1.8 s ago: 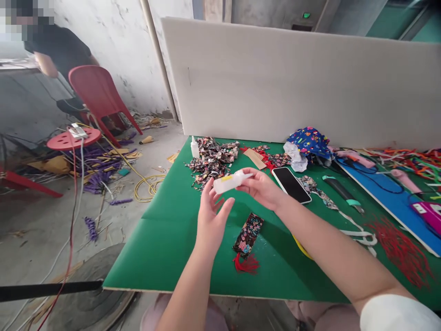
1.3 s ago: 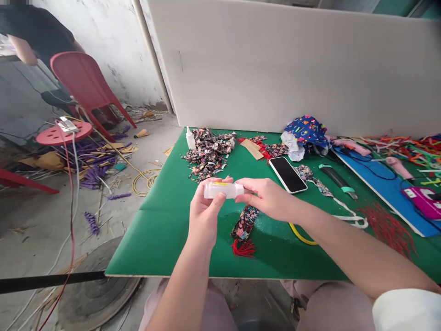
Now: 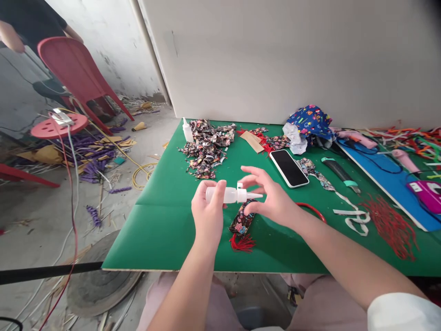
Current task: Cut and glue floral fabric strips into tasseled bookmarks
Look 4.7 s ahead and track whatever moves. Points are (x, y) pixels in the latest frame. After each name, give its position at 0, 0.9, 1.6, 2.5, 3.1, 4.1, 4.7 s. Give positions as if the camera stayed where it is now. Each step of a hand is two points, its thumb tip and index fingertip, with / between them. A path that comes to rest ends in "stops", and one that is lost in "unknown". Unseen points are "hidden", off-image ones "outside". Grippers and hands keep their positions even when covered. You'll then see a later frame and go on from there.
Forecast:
white glue bottle with yellow label: (223, 195) (227, 197) (220, 195) (243, 207) (269, 196) (266, 201) (265, 202)
white nozzle cap: (245, 196) (246, 200) (257, 182) (262, 178) stops
floral bookmark with red tassel: (243, 221) (243, 221) (243, 221) (243, 221) (251, 209) stops
left hand: (223, 180)/(221, 192) (229, 181)/(224, 199) (211, 172)/(217, 198) (231, 181)/(242, 209) (245, 219)/(247, 205) (254, 215)/(255, 210) (256, 217)/(253, 211)
right hand: (242, 204)/(239, 172) (242, 205)/(231, 195) (253, 192)/(255, 173) (245, 209)/(234, 200) (271, 200)/(264, 192) (266, 205)/(260, 197) (267, 204)/(259, 199)

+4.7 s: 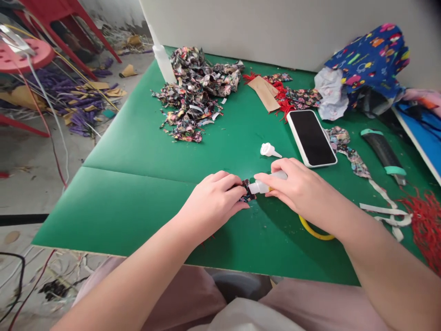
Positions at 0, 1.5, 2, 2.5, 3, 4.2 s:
white glue bottle with yellow label: (266, 185) (264, 183) (269, 183) (273, 178) (291, 157) (279, 167)
left hand: (250, 204)/(246, 194) (249, 204)/(244, 196) (249, 204)/(243, 195) (247, 202)/(250, 195) (246, 201)/(250, 187) (262, 225)/(252, 189)
right hand: (269, 188)/(258, 179) (267, 186)/(253, 174) (273, 186)/(258, 175) (276, 182)/(262, 168) (288, 166)/(281, 146) (277, 176)/(268, 158)

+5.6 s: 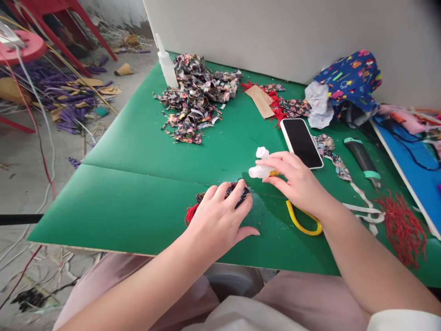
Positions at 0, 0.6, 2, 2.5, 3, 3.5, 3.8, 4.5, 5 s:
white glue bottle with yellow label: (264, 171) (267, 167) (268, 169) (266, 166) (269, 194) (267, 197) (268, 200) (271, 210) (265, 200)
white nozzle cap: (263, 153) (263, 153) (279, 159) (289, 157) (337, 162) (316, 167) (316, 168) (318, 163) (312, 163)
floral bookmark with red tassel: (229, 192) (235, 194) (181, 244) stops
left hand: (257, 230)/(250, 197) (262, 244)/(249, 194) (258, 178)/(243, 185) (278, 179)/(271, 161) (300, 209)/(270, 210) (310, 221)/(276, 215) (318, 232)/(280, 219) (268, 202)/(290, 171) (293, 213)/(302, 188)
right hand: (266, 177)/(256, 165) (265, 181)/(267, 151) (284, 162)/(271, 159) (294, 165)/(278, 151) (336, 185)/(324, 148) (320, 192)/(306, 151) (321, 190)/(299, 152) (321, 183)/(295, 149) (311, 179)/(294, 151)

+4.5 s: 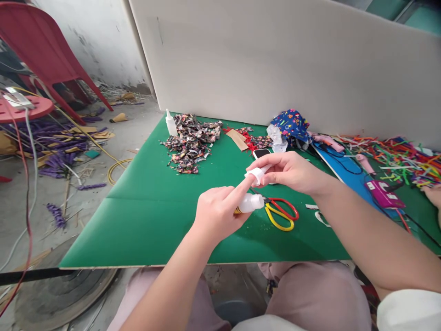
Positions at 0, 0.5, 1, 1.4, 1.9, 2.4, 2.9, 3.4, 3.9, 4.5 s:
white glue bottle with yellow label: (247, 204) (242, 198) (249, 203) (240, 194) (229, 192) (248, 201) (239, 193) (237, 197) (243, 195) (231, 190)
left hand: (245, 200)/(252, 181) (256, 201)/(259, 189) (249, 205)/(256, 180) (260, 200)/(259, 179) (243, 188)/(257, 176) (245, 205)/(256, 178) (260, 201)/(261, 181) (257, 201)/(257, 181) (260, 201)/(258, 185) (244, 190)/(251, 184)
right hand: (259, 182)/(249, 170) (258, 182)/(250, 171) (259, 181)/(250, 169) (259, 183)/(252, 170) (261, 181)/(255, 167) (261, 181)/(253, 168) (262, 182)/(255, 169) (263, 183)/(259, 168) (260, 183)/(250, 174) (266, 175)/(256, 166)

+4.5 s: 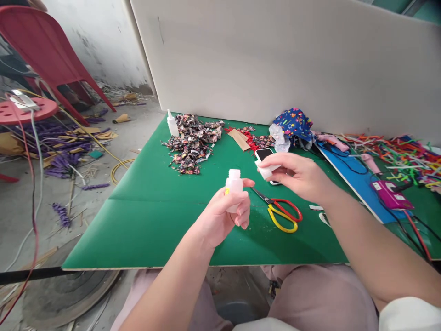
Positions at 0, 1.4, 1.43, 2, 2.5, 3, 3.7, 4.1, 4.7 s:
white glue bottle with yellow label: (234, 191) (243, 199) (242, 199) (237, 201) (240, 203) (241, 200) (238, 206) (240, 208) (238, 202)
white nozzle cap: (266, 169) (255, 190) (256, 190) (260, 190) (254, 194) (254, 193) (284, 178) (255, 200) (249, 196)
left hand: (247, 192)/(254, 185) (238, 205)/(245, 190) (239, 206)/(245, 191) (239, 206)/(246, 187) (240, 205)/(245, 193) (234, 199)/(239, 181) (228, 205)/(240, 185) (229, 204)/(241, 186) (232, 203)/(235, 192)
right hand: (269, 176)/(259, 166) (255, 194)/(254, 192) (259, 192)/(255, 188) (266, 197)/(254, 188) (261, 198)/(246, 192) (257, 198)/(248, 189) (282, 190)/(281, 174) (265, 208)/(252, 205) (249, 200)/(246, 195)

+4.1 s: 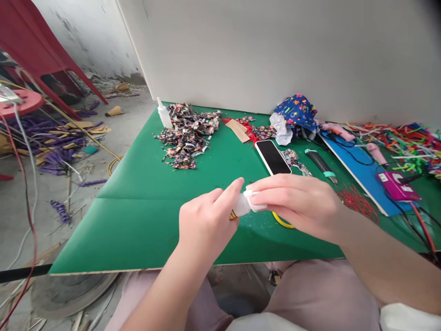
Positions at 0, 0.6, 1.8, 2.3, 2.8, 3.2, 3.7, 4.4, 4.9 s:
white glue bottle with yellow label: (238, 207) (237, 199) (251, 207) (247, 207) (245, 206) (250, 205) (233, 195) (219, 192) (224, 193)
white nozzle cap: (255, 200) (248, 192) (259, 205) (255, 203) (252, 200) (259, 205) (243, 192) (229, 185) (234, 188)
left hand: (226, 202)/(240, 183) (230, 200)/(233, 188) (241, 209)/(248, 203) (244, 214)/(246, 214) (243, 218)/(242, 218) (240, 202)/(246, 190) (226, 198)/(230, 194) (219, 191)/(216, 191) (221, 194)/(220, 198)
right hand: (267, 207)/(252, 205) (248, 197)/(245, 191) (266, 209)/(269, 211) (257, 197)/(256, 198) (258, 194)/(256, 194) (263, 229)/(275, 215) (240, 195)/(251, 201) (224, 195)/(227, 188) (231, 196)/(236, 194)

